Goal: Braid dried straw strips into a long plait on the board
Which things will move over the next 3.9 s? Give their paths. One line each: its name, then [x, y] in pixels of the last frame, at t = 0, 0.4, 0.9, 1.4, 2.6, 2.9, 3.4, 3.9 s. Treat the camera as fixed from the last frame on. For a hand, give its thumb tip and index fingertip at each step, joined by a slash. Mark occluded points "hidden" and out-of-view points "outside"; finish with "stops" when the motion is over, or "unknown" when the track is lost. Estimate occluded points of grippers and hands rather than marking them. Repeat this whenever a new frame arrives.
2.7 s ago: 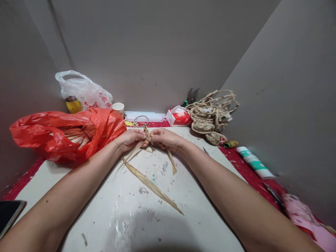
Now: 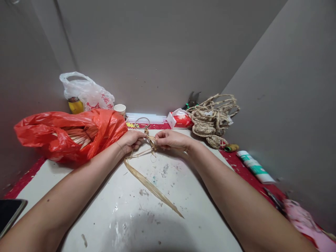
right hand: [153, 144]/[160, 144] [164, 132]/[165, 132] [149, 141]/[155, 145] [151, 137]/[155, 143] [148, 135]/[153, 138] [146, 137]/[152, 140] [148, 136]/[152, 140] [148, 136]/[151, 136]

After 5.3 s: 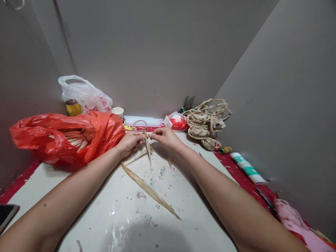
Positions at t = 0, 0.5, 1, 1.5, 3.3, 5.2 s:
straw braid with loose ends: [146, 139] [145, 139] [145, 138] [143, 139] [155, 145] [143, 141]
long wide straw strip: [150, 190] [150, 190] [150, 190] [150, 190] [150, 190] [159, 151]
left hand: [146, 137]/[146, 139] [146, 139]/[145, 142] [147, 138]/[142, 141] [143, 138]/[143, 137] [152, 141]/[148, 145] [143, 138]/[142, 140]
right hand: [148, 135]/[152, 140] [148, 140]/[148, 145] [147, 143]/[147, 146] [148, 128]/[148, 136] [146, 139]/[152, 140] [146, 142]/[142, 134]

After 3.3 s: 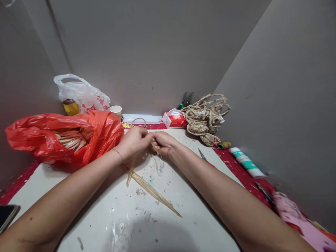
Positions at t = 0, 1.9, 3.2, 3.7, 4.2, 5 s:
straw braid with loose ends: [153, 143] [141, 139] stops
long wide straw strip: [152, 191] [157, 148] [139, 162] hidden hidden hidden
left hand: [150, 139]/[147, 143] [142, 137]/[141, 138] [144, 136]/[144, 141] stops
right hand: [144, 137]/[150, 137] [142, 139]/[139, 132] [140, 145]/[145, 146] unknown

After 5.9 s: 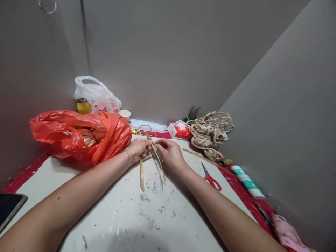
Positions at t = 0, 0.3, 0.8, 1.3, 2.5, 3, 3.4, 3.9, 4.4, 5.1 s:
right hand: [156, 145]/[154, 146] [155, 144]/[154, 146] [155, 146]/[154, 149] [154, 146]/[158, 152] [156, 147]/[159, 150] [156, 146]/[154, 153] [150, 151]/[150, 148] [151, 141]/[151, 148] [150, 138]/[155, 148] [151, 141]/[158, 146]

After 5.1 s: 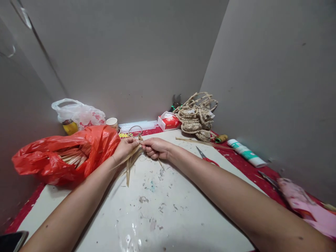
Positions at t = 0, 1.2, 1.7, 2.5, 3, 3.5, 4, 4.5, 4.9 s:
left hand: [143, 142]/[138, 145] [139, 146]/[139, 140] [147, 153]/[148, 143] [143, 143]/[143, 148] [143, 146]/[144, 147] [141, 145]/[140, 149] [143, 144]/[140, 148] stops
right hand: [140, 143]/[146, 146] [139, 147]/[143, 150] [140, 145]/[147, 146] [142, 147]/[146, 147] [141, 145]/[144, 149] [141, 147]/[145, 150] [143, 148]/[146, 151] [145, 148]/[148, 152] [149, 144]/[150, 148]

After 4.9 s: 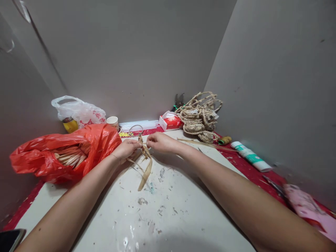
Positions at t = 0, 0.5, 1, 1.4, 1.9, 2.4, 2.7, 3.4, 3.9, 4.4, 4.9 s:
straw braid with loose ends: [142, 146] [141, 145] [141, 143] [137, 142] [138, 142] [140, 144] [143, 144] [141, 145] stops
thin straw strip: hidden hidden hidden hidden hidden [197, 125] [183, 167] [150, 177] [144, 182] [131, 178] [136, 184]
left hand: [144, 146]/[143, 149] [142, 147]/[137, 148] [144, 145]/[139, 148] [136, 139]/[133, 142] [137, 139]/[133, 142] [140, 142]/[139, 146] [144, 144]/[143, 147] [146, 146]/[143, 151] [146, 146]/[145, 151] [145, 148]/[144, 152] [145, 152]/[144, 155]
right hand: [150, 144]/[150, 149] [142, 152]/[144, 157] [139, 159]/[139, 161] [146, 137]/[150, 143] [135, 151]/[138, 149] [171, 119]/[175, 119] [142, 143]/[149, 149] [145, 150]/[149, 156] [142, 141]/[147, 150] [141, 145]/[145, 153] [143, 149]/[145, 152]

